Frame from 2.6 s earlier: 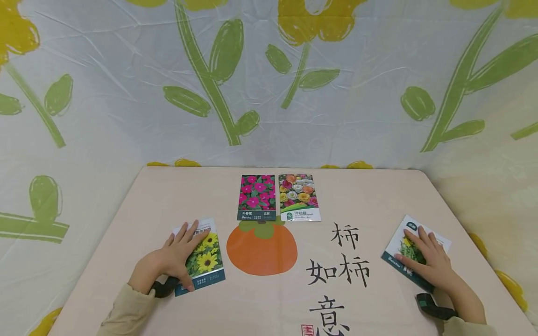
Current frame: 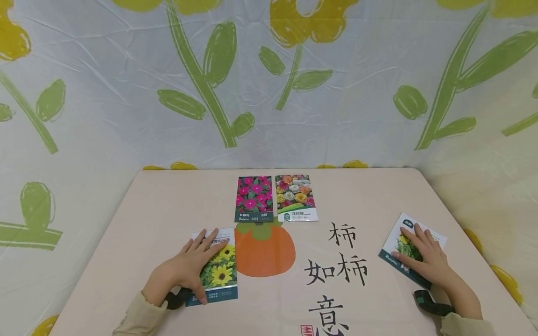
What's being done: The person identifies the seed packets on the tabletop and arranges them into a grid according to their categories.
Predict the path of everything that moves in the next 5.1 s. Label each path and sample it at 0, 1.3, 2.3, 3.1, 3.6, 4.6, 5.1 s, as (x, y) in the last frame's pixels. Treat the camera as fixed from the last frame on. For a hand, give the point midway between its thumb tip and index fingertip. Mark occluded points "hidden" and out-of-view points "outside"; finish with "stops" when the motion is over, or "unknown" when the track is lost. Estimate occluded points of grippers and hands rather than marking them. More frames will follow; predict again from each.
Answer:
sunflower seed packet: (213, 266) hidden (232, 265) (240, 264) (246, 263) (252, 262) (252, 262)

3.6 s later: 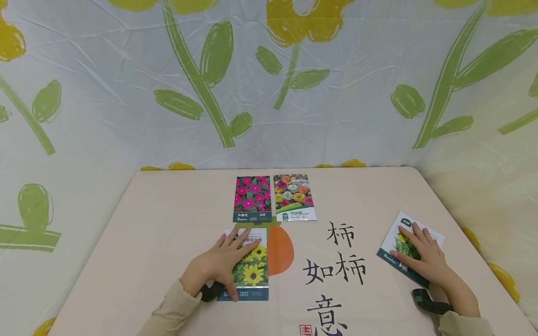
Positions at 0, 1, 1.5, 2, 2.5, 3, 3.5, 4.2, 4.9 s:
white seed packet with yellow flowers and green foliage: (411, 248) (411, 248) (411, 248) (411, 248) (411, 248) (412, 249) (409, 248) (402, 249) (396, 250)

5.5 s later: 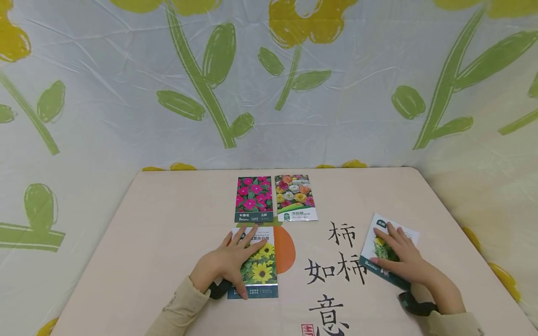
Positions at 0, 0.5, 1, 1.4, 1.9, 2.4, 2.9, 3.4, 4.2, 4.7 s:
white seed packet with yellow flowers and green foliage: (390, 250) (381, 251) (374, 251) (367, 253) (359, 254) (350, 256) (343, 257) (335, 257) hidden hidden
right hand: (383, 245) (375, 246) (367, 248) (359, 250) unknown

